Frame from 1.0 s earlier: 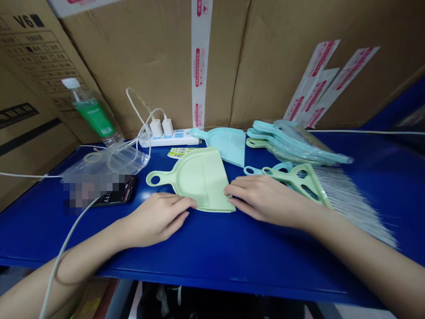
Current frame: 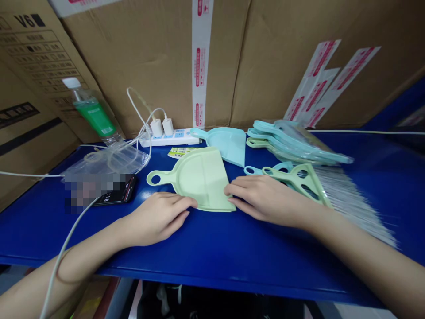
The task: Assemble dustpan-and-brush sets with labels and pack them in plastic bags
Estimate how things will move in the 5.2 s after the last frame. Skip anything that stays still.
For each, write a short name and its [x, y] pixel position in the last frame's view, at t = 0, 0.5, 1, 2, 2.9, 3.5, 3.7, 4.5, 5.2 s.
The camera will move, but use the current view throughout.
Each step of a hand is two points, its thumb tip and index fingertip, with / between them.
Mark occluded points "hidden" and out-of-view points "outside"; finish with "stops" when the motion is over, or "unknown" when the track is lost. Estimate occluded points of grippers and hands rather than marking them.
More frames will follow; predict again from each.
green dustpan: [201, 181] [201, 183] [202, 203] [204, 208] [217, 218] [215, 214] [216, 214] [216, 222] [216, 224]
green hand brush: [317, 189] [317, 189] [317, 189] [319, 204] [243, 228] [213, 206] [212, 208] [211, 213] [212, 216]
blue hand brush: [282, 168] [282, 168] [282, 168] [282, 168] [282, 168] [282, 168] [275, 199] [292, 192] [292, 192]
left hand: [187, 211]/[196, 210] [190, 214]/[195, 214] [193, 230]/[191, 236] [198, 241]/[183, 241] [195, 239]/[206, 240] [183, 195]/[181, 204] [184, 197]/[189, 201] [190, 201]/[193, 205] [189, 201]/[191, 210]
right hand: [229, 197]/[230, 202] [229, 195]/[218, 187] [281, 146]/[276, 144] [261, 167]/[256, 162] [202, 197]/[199, 193] [217, 177]/[215, 174] [246, 174]/[241, 170] [200, 239]/[190, 182] [197, 245]/[189, 189]

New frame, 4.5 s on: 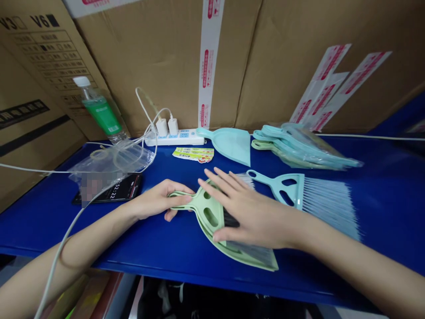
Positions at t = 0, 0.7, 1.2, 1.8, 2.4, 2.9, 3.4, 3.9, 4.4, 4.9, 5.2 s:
green dustpan: [222, 222] [222, 224] [222, 225] [220, 227] [211, 227] stops
green hand brush: [219, 213] [219, 216] [219, 217] [218, 219] [209, 222] [209, 222] [211, 221] stops
colorful paper label: [193, 155] [193, 155] [193, 155] [193, 155] [191, 156] [207, 165] [230, 209] [233, 224] [230, 223] stops
left hand: [197, 201]/[199, 204] [196, 200]/[196, 209] [196, 202]/[195, 210] [192, 204]/[195, 207] [176, 176]/[180, 183] [180, 178]/[183, 187] [192, 193]/[193, 197] [192, 194]/[194, 199] [191, 193]/[196, 191] [187, 180]/[189, 185] [186, 182]/[188, 184]
right hand: [207, 238]/[196, 181] [203, 243]/[195, 188] [203, 244]/[195, 189] [207, 205]/[198, 184] [213, 162]/[210, 163] [223, 166]/[225, 173] [235, 234]/[242, 243] [238, 258]/[215, 186] [231, 262]/[215, 185] [234, 174]/[225, 177] [234, 174]/[225, 179]

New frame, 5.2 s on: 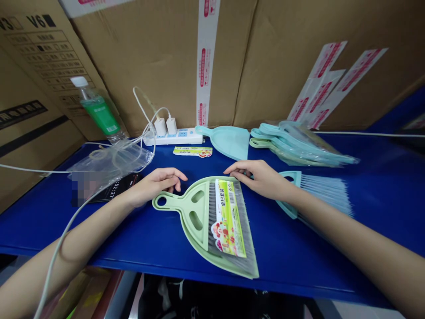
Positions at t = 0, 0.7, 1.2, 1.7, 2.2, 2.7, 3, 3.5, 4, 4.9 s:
green dustpan: [211, 222] [211, 220] [210, 200] [213, 191] [214, 192] [214, 192] [214, 192] [214, 192] [216, 192] [220, 183]
green hand brush: [209, 216] [209, 215] [208, 195] [211, 189] [212, 189] [212, 189] [212, 189] [212, 189] [214, 189] [218, 180]
colorful paper label: [228, 219] [229, 217] [225, 197] [227, 188] [230, 192] [230, 191] [230, 191] [230, 191] [227, 176] [237, 172]
clear plastic bag: [112, 163] [112, 163] [112, 163] [112, 163] [112, 163] [112, 163] [108, 164] [112, 172] [121, 175] [131, 182]
left hand: [184, 180]/[186, 182] [187, 190]/[183, 201] [178, 173]/[183, 173] [177, 176]/[182, 170] [176, 179]/[182, 171] [166, 164]/[172, 162] [146, 168]/[147, 160] [153, 180]/[158, 186] [153, 197]/[155, 204] [174, 213]/[169, 214]
right hand: [231, 172]/[223, 177] [232, 176]/[232, 183] [232, 227]/[217, 167] [232, 218]/[220, 163] [239, 229]/[220, 171] [244, 169]/[228, 162] [244, 171]/[231, 164] [217, 207]/[209, 199] [213, 226]/[211, 209] [212, 205]/[216, 201]

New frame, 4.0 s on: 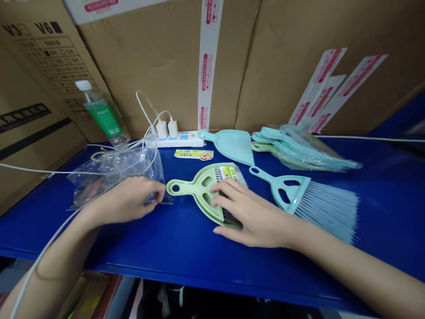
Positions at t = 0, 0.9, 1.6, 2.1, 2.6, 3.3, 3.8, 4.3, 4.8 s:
green dustpan: [218, 196] [222, 187] [222, 192] [222, 196] [222, 197] [218, 204] [222, 202] [218, 201] [214, 205]
green hand brush: [215, 192] [219, 183] [220, 187] [221, 193] [221, 194] [217, 199] [220, 197] [217, 197] [213, 201]
colorful paper label: [229, 180] [239, 175] [238, 178] [241, 203] [241, 198] [239, 207] [244, 204] [240, 203] [236, 208]
clear plastic bag: [123, 177] [132, 185] [155, 180] [161, 186] [158, 191] [156, 192] [159, 193] [162, 195] [165, 195]
left hand: [154, 200]/[156, 207] [176, 217]/[171, 218] [174, 194]/[179, 201] [177, 195]/[192, 194] [174, 198]/[196, 184] [176, 201]/[199, 189] [178, 203]/[200, 189] [178, 203]/[202, 180] [186, 203]/[205, 185]
right hand: [215, 231]/[213, 213] [214, 209]/[218, 205] [214, 218]/[216, 211] [229, 185]/[223, 183] [242, 166]/[235, 172] [240, 166]/[234, 177] [236, 161]/[237, 176] [236, 160]/[236, 174] [234, 163]/[227, 174]

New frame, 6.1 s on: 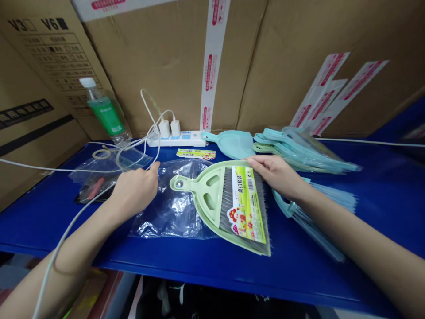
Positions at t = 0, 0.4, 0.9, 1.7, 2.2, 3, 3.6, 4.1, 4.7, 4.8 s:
green dustpan: [223, 201] [222, 203] [219, 204] [218, 204] [216, 206] [214, 202] [212, 202] [209, 197] [211, 192] [209, 192]
green hand brush: [222, 197] [221, 199] [218, 200] [217, 200] [215, 201] [212, 197] [210, 197] [207, 194] [209, 189] [208, 189]
colorful paper label: [246, 205] [245, 207] [242, 208] [239, 207] [237, 209] [234, 205] [228, 207] [230, 202] [234, 194] [232, 194]
clear plastic bag: [175, 201] [186, 201] [189, 202] [192, 204] [191, 203] [193, 201] [196, 201] [198, 198] [202, 195] [203, 194]
left hand: [152, 175]/[153, 165] [167, 174]/[171, 161] [170, 176]/[180, 167] [168, 182]/[175, 169] [167, 182]/[175, 170] [166, 181]/[172, 172] [164, 181]/[171, 174] [162, 180]/[167, 186] stops
right hand: [239, 161]/[236, 174] [237, 163]/[236, 176] [238, 163]/[232, 175] [235, 166]/[228, 173] [238, 165]/[224, 169] [236, 176]/[225, 165] [234, 190]/[223, 170] [236, 186]/[225, 168] [240, 198]/[224, 156] [241, 200]/[223, 158]

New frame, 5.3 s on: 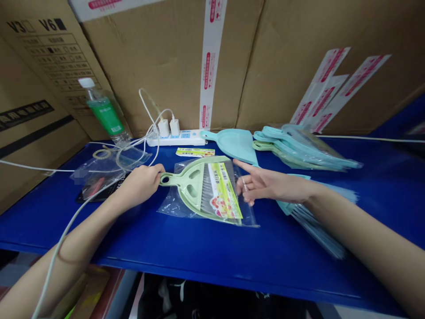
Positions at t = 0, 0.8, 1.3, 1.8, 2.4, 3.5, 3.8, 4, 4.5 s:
green dustpan: [203, 188] [200, 193] [200, 194] [201, 194] [196, 194] [195, 200] stops
green hand brush: [202, 186] [198, 191] [198, 192] [199, 192] [195, 192] stops
colorful paper label: [224, 191] [218, 197] [218, 199] [219, 198] [215, 199] [211, 206] stops
clear plastic bag: [209, 194] [214, 201] [213, 201] [213, 201] [208, 202] [204, 211] stops
left hand: [158, 174]/[161, 179] [152, 174]/[153, 179] [162, 175]/[172, 177] [175, 187]/[182, 182] [169, 184]/[180, 179] [165, 180]/[180, 178] stops
right hand: [241, 199]/[231, 158] [246, 206]/[225, 171] [237, 173]/[227, 164] [236, 176]/[225, 168] [236, 178]/[226, 172] [228, 179]/[220, 174] [227, 179]/[221, 176] [223, 183]/[219, 178] [229, 175]/[222, 179]

